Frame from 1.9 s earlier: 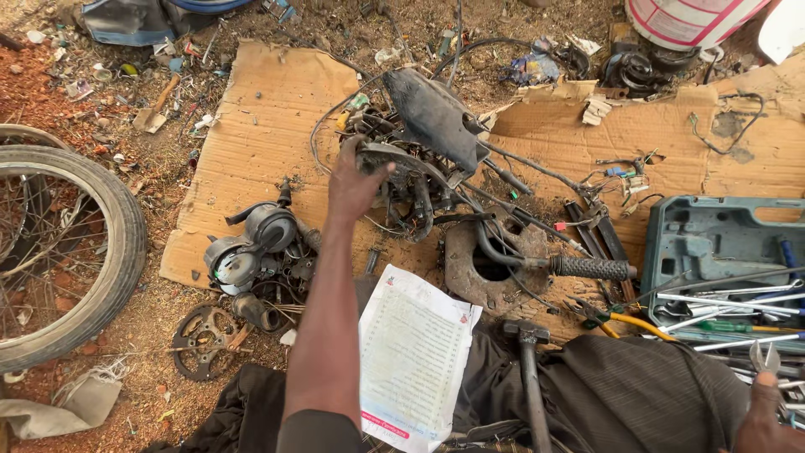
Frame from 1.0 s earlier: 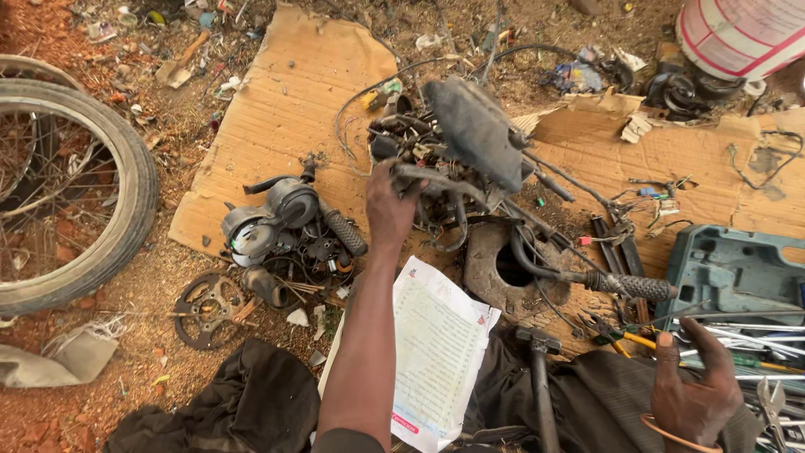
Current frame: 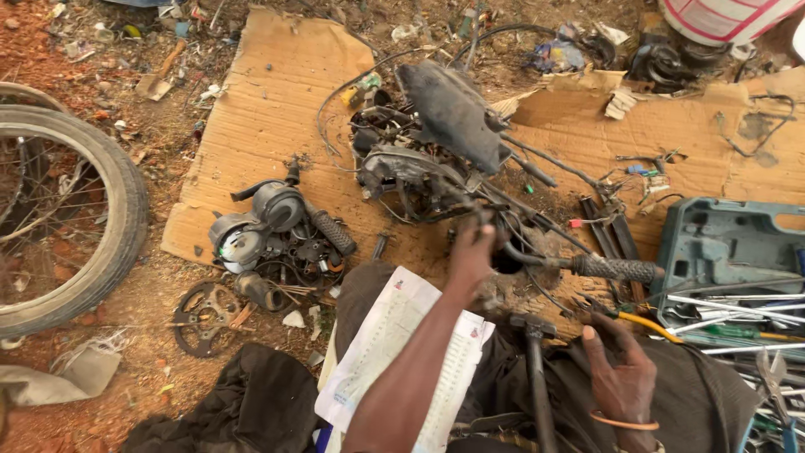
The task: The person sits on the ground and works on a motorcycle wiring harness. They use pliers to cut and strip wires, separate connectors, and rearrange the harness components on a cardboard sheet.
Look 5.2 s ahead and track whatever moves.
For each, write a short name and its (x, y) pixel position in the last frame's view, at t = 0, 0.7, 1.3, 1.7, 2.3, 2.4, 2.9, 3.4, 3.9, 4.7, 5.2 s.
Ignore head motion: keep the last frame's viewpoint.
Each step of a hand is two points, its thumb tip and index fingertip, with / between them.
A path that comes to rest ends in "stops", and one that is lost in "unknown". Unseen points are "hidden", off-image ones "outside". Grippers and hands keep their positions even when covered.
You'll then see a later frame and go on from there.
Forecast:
motorcycle handlebar assembly with dark cowl and wiring harness: (434, 148) (441, 149) (342, 181) (316, 136) (350, 102) (363, 128) (391, 188) (371, 171) (392, 197) (406, 202) (416, 205)
left hand: (492, 226)/(492, 212) (410, 178)/(387, 165) (340, 256)/(320, 234) (295, 206)/(286, 195) (376, 177)/(363, 158) (390, 213)/(379, 192) (412, 227)/(397, 179) (390, 205)/(381, 188) (418, 246)/(408, 221) (377, 255)/(385, 257) (400, 252)/(402, 247)
right hand: (586, 330)/(594, 314) (546, 343)/(555, 324) (283, 195)/(295, 122) (287, 148)/(269, 98) (388, 98)/(373, 77) (409, 157)/(386, 135) (416, 228)/(402, 177) (428, 197)/(417, 143) (443, 239)/(419, 190) (462, 234)/(445, 178) (465, 239)/(452, 181)

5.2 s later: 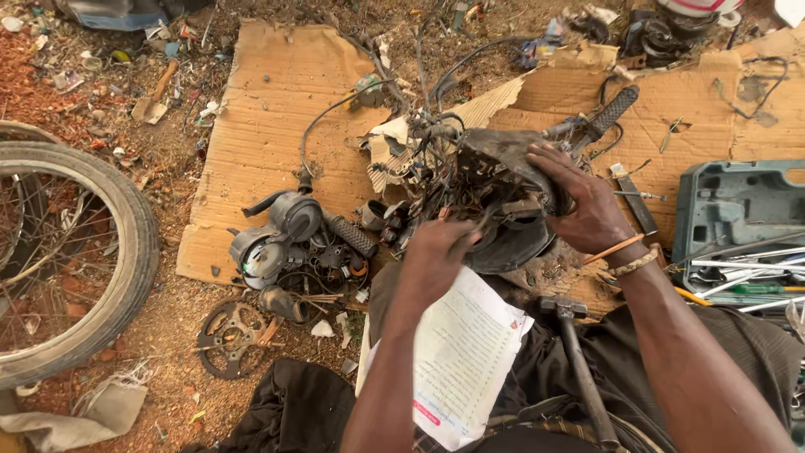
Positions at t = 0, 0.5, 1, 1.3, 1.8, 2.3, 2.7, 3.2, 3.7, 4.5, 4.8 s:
motorcycle handlebar assembly with dark cowl and wiring harness: (487, 182) (502, 170) (513, 195) (521, 217) (528, 215) (530, 205) (529, 199) (517, 196) (524, 200) (495, 200) (482, 200)
white printed paper sheet with pink stripe: (458, 355) (458, 355) (458, 355) (458, 355) (458, 355) (458, 355) (458, 355) (458, 355) (538, 374) (404, 371) (404, 371)
thin dark cable: hidden (459, 227) (444, 256) (405, 303) (306, 241) (304, 230) stops
left hand: (474, 234)/(472, 230) (483, 222)/(466, 235) (482, 299)/(485, 292) (401, 327)/(421, 324) (346, 273)/(320, 274) (557, 267)/(546, 252) (578, 269)/(565, 251) (532, 256)/(507, 217) (456, 364)/(431, 321) (506, 281)/(495, 258) (553, 267)/(537, 254)
right hand: (542, 214)/(528, 152) (554, 207)/(540, 142) (568, 223)/(555, 163) (570, 248)/(563, 188) (588, 249)/(576, 190) (584, 251)/(578, 186) (584, 241)/(579, 179) (577, 236)/(565, 176) (572, 242)/(565, 181) (551, 254)/(538, 188) (534, 236)/(527, 182)

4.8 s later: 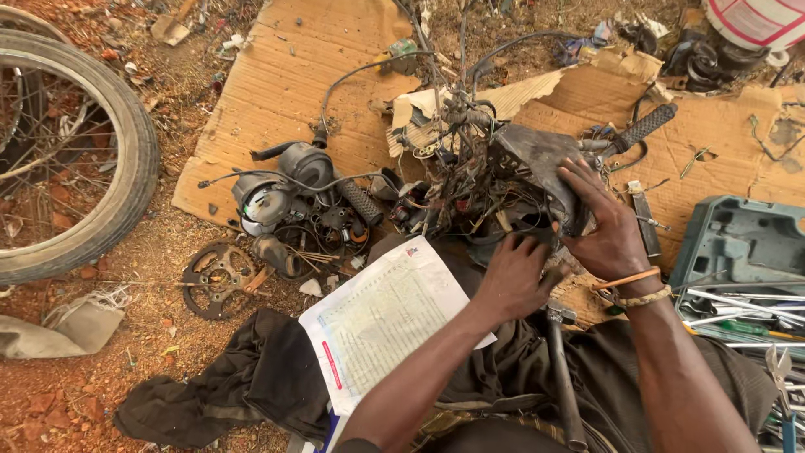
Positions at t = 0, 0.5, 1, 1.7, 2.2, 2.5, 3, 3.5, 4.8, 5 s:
motorcycle handlebar assembly with dark cowl and wiring harness: (503, 181) (506, 181) (515, 175) (526, 192) (519, 184) (506, 177) (508, 169) (509, 155) stops
left hand: (561, 264)/(546, 249) (496, 221)/(472, 189) (505, 212)/(485, 189) (512, 242)/(496, 210) (423, 215)/(409, 207) (396, 203)/(386, 214) (461, 220)/(430, 228) (404, 176)/(392, 165) (485, 217)/(469, 201) (491, 204)/(472, 183)
right hand: (551, 228)/(558, 168) (558, 235)/(563, 170) (557, 230)/(569, 157) (566, 251)/(577, 170) (558, 245)/(572, 163) (549, 236)/(556, 158) (548, 228)/(558, 149) (559, 203)/(568, 126) (553, 219)/(561, 139) (549, 216)/(557, 136)

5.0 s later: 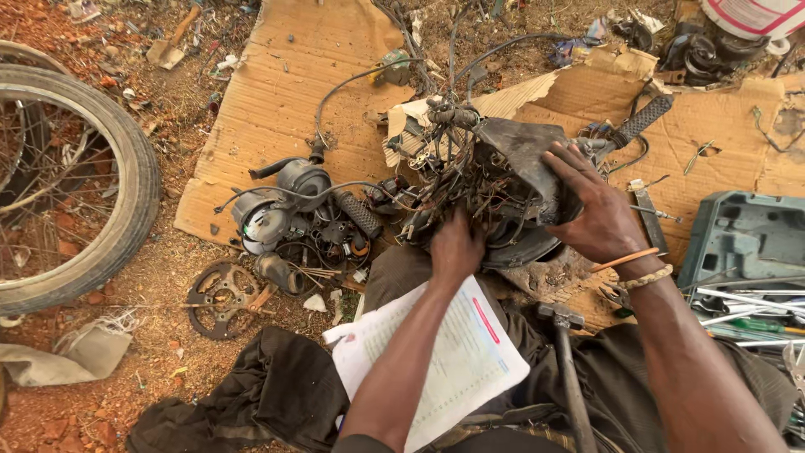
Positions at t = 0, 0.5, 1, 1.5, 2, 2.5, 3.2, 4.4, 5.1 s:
motorcycle handlebar assembly with dark cowl and wiring harness: (497, 176) (487, 167) (490, 160) (494, 166) (494, 187) (502, 162) (533, 173) (523, 156) (524, 208)
left hand: (484, 221)/(464, 200) (485, 201)/(471, 208) (482, 211)/(469, 215) (476, 203)/(461, 208) (435, 97)/(440, 114) (439, 94)/(445, 86) (468, 119)/(472, 127) (478, 215)/(468, 201) (469, 186)/(476, 203)
right hand: (542, 235)/(544, 154) (538, 221)/(540, 142) (546, 195)/(548, 121) (551, 214)/(549, 140) (553, 248)/(554, 183) (554, 219)/(558, 161) (640, 200)/(643, 153) (445, 179)/(459, 187) (483, 304)/(505, 305)

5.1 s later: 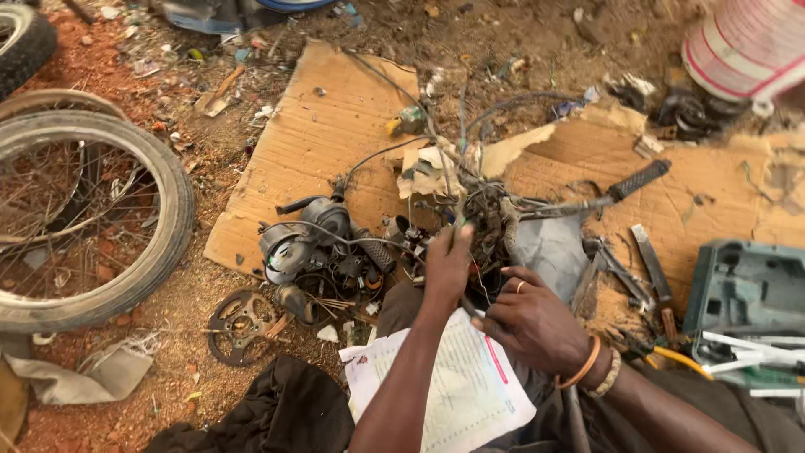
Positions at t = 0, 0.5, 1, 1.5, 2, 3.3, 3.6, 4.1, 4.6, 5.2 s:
motorcycle handlebar assembly with dark cowl and wiring harness: (513, 245) (507, 245) (509, 220) (484, 218) (480, 229) (476, 193) (468, 190) (483, 194) (491, 215) (509, 230)
left hand: (468, 226)/(474, 241) (455, 310)/(460, 294) (473, 280)/(470, 265) (390, 301)/(366, 290) (400, 217)/(395, 187) (467, 176)/(461, 157) (468, 200)/(462, 187) (468, 230)/(475, 210) (517, 251)/(527, 240) (489, 264)/(489, 263)
right hand: (477, 324)/(497, 327) (439, 266)/(463, 266) (443, 228)/(449, 217) (336, 290)/(326, 248) (526, 160)/(526, 162) (485, 221)/(504, 172) (509, 183)/(491, 154) (525, 188)/(509, 158) (536, 234)/(522, 197) (572, 256)/(555, 217)

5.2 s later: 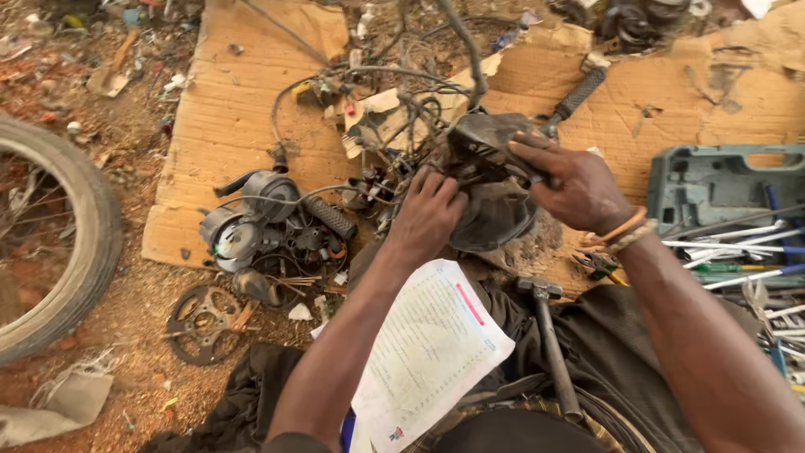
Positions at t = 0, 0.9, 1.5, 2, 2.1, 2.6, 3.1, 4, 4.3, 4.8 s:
motorcycle handlebar assembly with dark cowl and wiring harness: (472, 170) (469, 164) (478, 171) (512, 183) (516, 183) (546, 213) (599, 260) (505, 236) (487, 218) (466, 201)
blue-handled pliers: (767, 327) (767, 327) (767, 327) (767, 327) (767, 327) (767, 327) (767, 327) (801, 387) (565, 358) (518, 317)
left hand: (456, 210)/(456, 209) (483, 263)/(479, 260) (505, 259)/(487, 251) (605, 247)/(583, 231) (612, 246)/(596, 230) (565, 260)/(541, 247) outside/(600, 448) (527, 299)/(515, 290) (490, 283)/(483, 273) (426, 240)/(422, 230)
right hand: (542, 185)/(518, 146) (520, 171)/(496, 126) (528, 190)/(518, 150) (564, 196)/(545, 152) (568, 197)/(549, 155) (583, 235)/(578, 187) outside (798, 449)/(787, 390) (574, 411)/(555, 370) (505, 351)/(500, 318)

